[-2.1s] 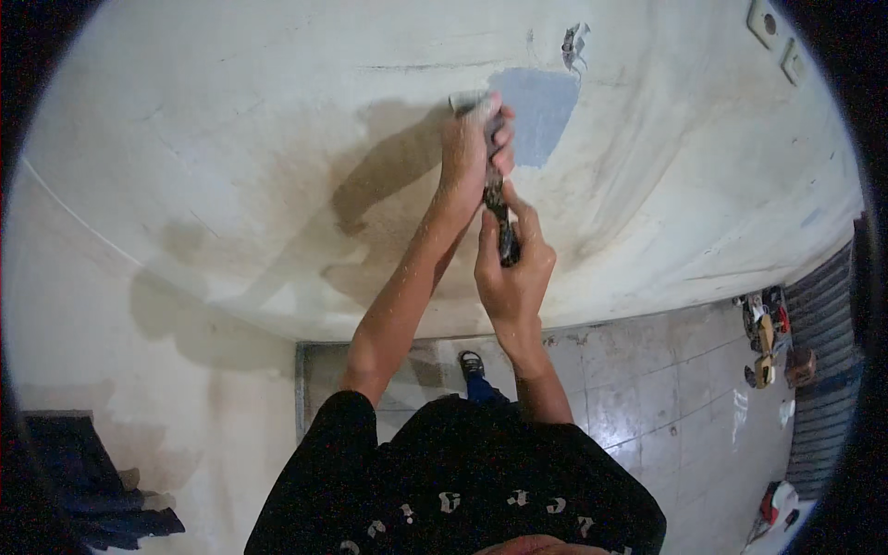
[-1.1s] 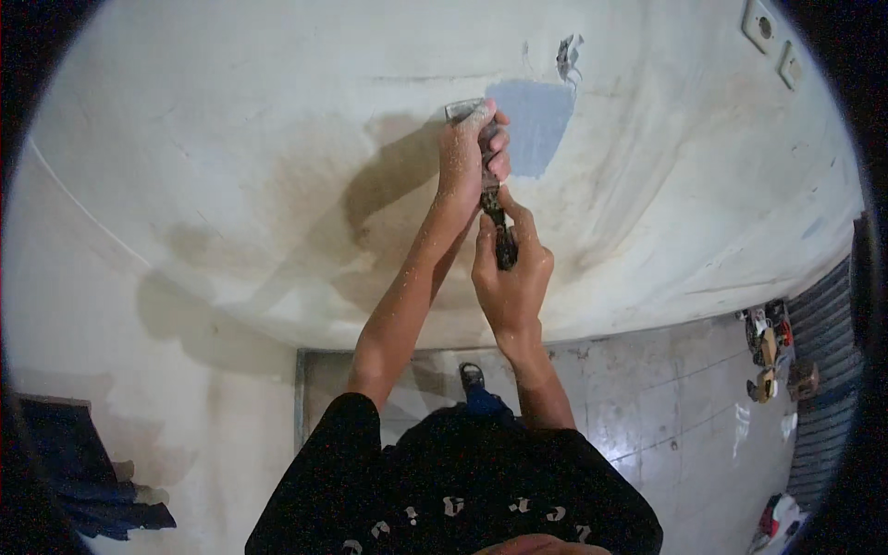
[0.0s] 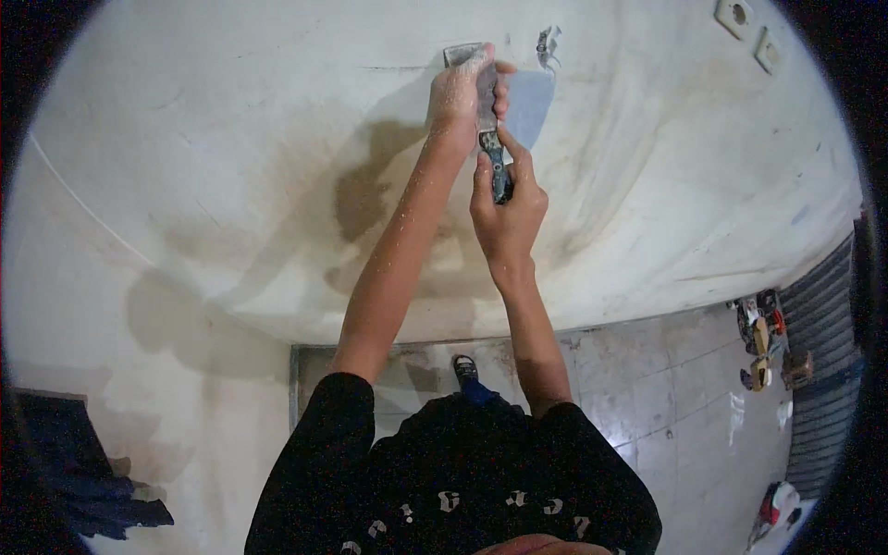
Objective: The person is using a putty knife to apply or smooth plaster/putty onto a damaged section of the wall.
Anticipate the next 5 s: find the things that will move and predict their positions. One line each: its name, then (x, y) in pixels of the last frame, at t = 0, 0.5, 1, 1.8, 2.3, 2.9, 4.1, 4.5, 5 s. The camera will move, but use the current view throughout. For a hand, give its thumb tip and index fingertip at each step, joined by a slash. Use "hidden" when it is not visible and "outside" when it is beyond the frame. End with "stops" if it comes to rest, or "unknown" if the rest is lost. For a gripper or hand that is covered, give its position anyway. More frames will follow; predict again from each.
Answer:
putty knife with dark handle: (487, 119) (501, 305) (501, 367) (471, 243) (477, 233) (481, 230) (479, 212) (481, 220) (482, 200)
left hand: (492, 46)/(506, 70) (365, 468)/(358, 459) (386, 370)/(391, 370) (461, 181)/(481, 190) (465, 168)/(479, 181) (472, 167)/(484, 178) (474, 143)/(487, 155) (474, 147)/(487, 159) (475, 128)/(489, 142)
right hand: (485, 154)/(500, 134) (528, 470)/(532, 466) (502, 368)/(509, 371) (477, 272)/(484, 247) (483, 259)/(486, 236) (487, 260)/(489, 237) (485, 246)/(489, 222) (486, 246)/(488, 224) (487, 232)/(491, 208)

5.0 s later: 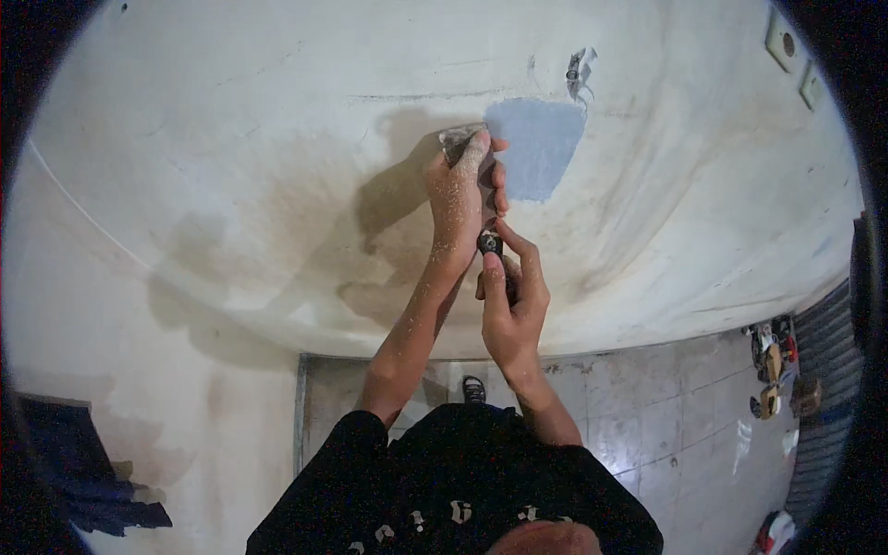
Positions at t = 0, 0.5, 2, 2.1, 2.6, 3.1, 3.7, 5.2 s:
left hand: (483, 129)/(500, 147) (479, 144)/(493, 160) (490, 118)/(504, 138) (485, 137)/(500, 155) (485, 152)/(497, 171) (486, 126)/(499, 147) stops

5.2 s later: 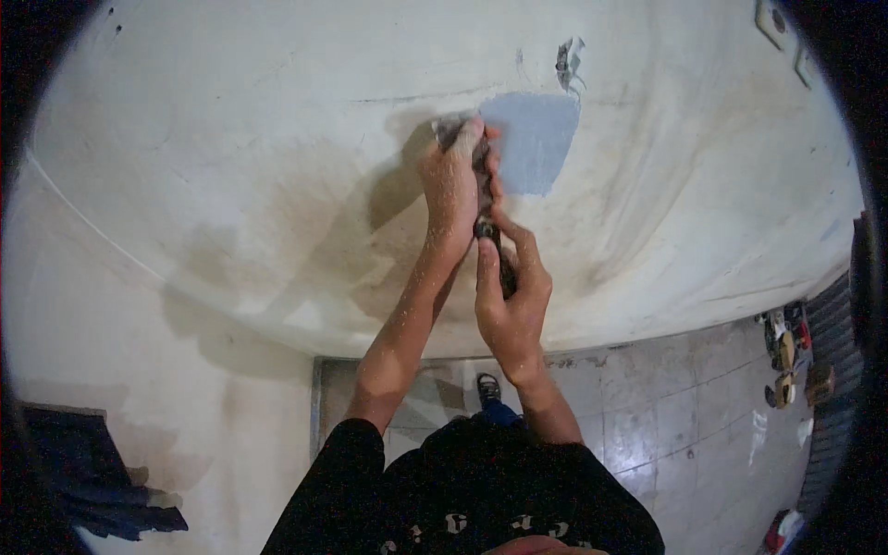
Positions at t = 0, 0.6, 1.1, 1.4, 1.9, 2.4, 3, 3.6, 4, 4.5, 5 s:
putty knife with dark handle: (483, 205) (487, 186) (499, 177) (515, 173) (528, 209) (530, 189) (513, 178) (508, 193) (498, 179) (495, 180) (504, 177)
left hand: (477, 115)/(491, 137) (477, 112)/(494, 134) (491, 97)/(508, 120) (510, 85)/(526, 110) (530, 121)/(542, 141) (531, 99)/(546, 126) (507, 95)/(524, 118) (508, 102)/(519, 122) (490, 92)/(505, 112) (494, 95)/(507, 117) (502, 90)/(517, 109)
right hand: (487, 236)/(494, 205) (494, 232)/(500, 203) (501, 224)/(508, 196) (516, 217)/(524, 187) (527, 238)/(539, 210) (528, 225)/(535, 201) (518, 216)/(523, 189) (506, 216)/(514, 193) (499, 215)/(506, 194) (496, 216)/(504, 193) (504, 211)/(511, 188)

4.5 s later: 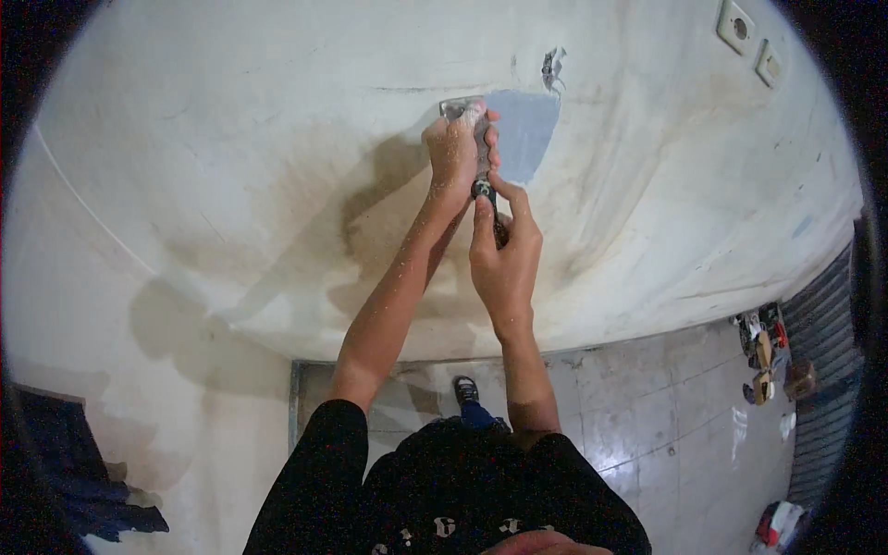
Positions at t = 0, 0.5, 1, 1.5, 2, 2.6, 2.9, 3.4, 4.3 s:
putty knife with dark handle: (483, 169) (491, 166) (490, 182) (491, 185) (486, 174) (495, 178) (497, 176) (529, 369) (510, 352)
left hand: (484, 100)/(494, 118) (491, 95)/(502, 112) (492, 108)/(501, 124) (492, 112)/(501, 130) (488, 99)/(499, 118) (496, 101)/(506, 119) (499, 100)/(509, 121) (390, 426)/(387, 418) (428, 424)/(433, 426)
right hand: (484, 197)/(491, 179) (491, 192)/(497, 174) (490, 203)/(496, 187) (489, 213)/(497, 191) (487, 202)/(493, 181) (499, 197)/(504, 178) (500, 200)/(506, 182) (521, 384)/(531, 384) (517, 363)/(515, 376)

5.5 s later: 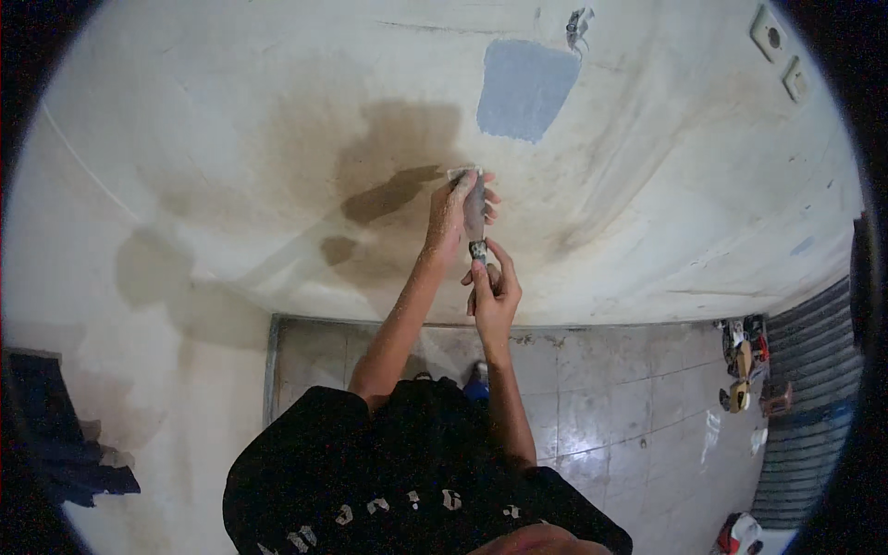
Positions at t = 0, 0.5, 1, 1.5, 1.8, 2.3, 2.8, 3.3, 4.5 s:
putty knife with dark handle: (476, 230) (482, 212) (481, 202) (477, 206) (474, 207) (474, 191) (477, 189) (479, 187) (482, 175)
left hand: (473, 166)/(489, 173) (485, 148)/(496, 162) (479, 132)/(490, 148) (481, 137)/(491, 155) (480, 137)/(488, 153) (481, 121)/(490, 138) (484, 119)/(492, 136) (485, 117)/(493, 133) (488, 103)/(498, 118)
right hand: (479, 258)/(486, 238) (483, 237)/(491, 220) (482, 237)/(487, 220) (477, 238)/(484, 220) (473, 235)/(481, 219) (472, 218)/(480, 203) (475, 214)/(485, 200) (479, 211)/(488, 195) (479, 204)/(489, 187)

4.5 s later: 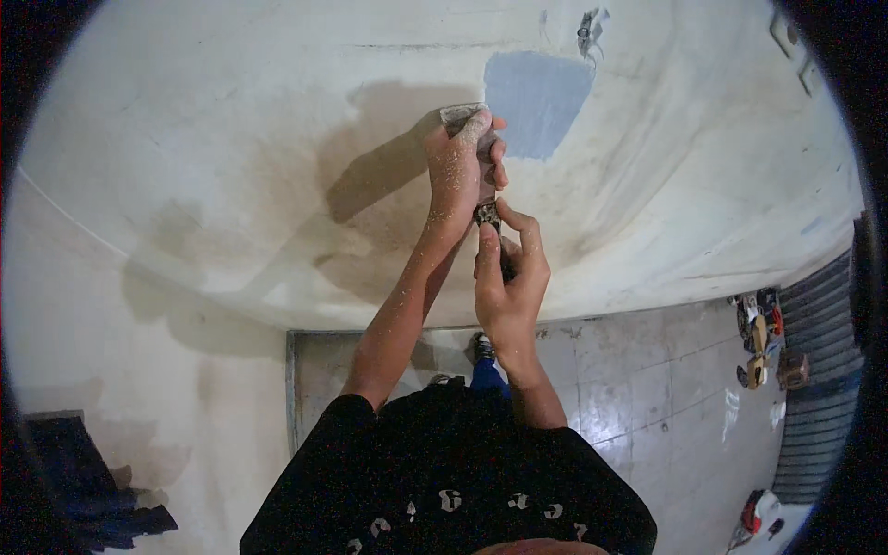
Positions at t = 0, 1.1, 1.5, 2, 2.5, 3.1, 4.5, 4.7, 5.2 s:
putty knife with dark handle: (487, 191) (486, 174) (484, 189) (485, 183) (487, 177) (487, 188) (523, 153) (526, 124) hidden
left hand: (486, 108)/(499, 124) (485, 98)/(494, 115) (485, 101)/(496, 119) (486, 100)/(499, 119) (485, 89)/(498, 108) (484, 102)/(497, 121) (533, 63)/(549, 89) (542, 56)/(556, 85) (358, 439)/(355, 436)
right hand: (486, 226)/(495, 205) (487, 214)/(496, 194) (484, 220)/(493, 202) (484, 217)/(492, 199) (489, 210)/(496, 192) (491, 216)/(500, 197) (523, 186)/(532, 168) (527, 171)/(538, 153) (528, 449)/(532, 455)

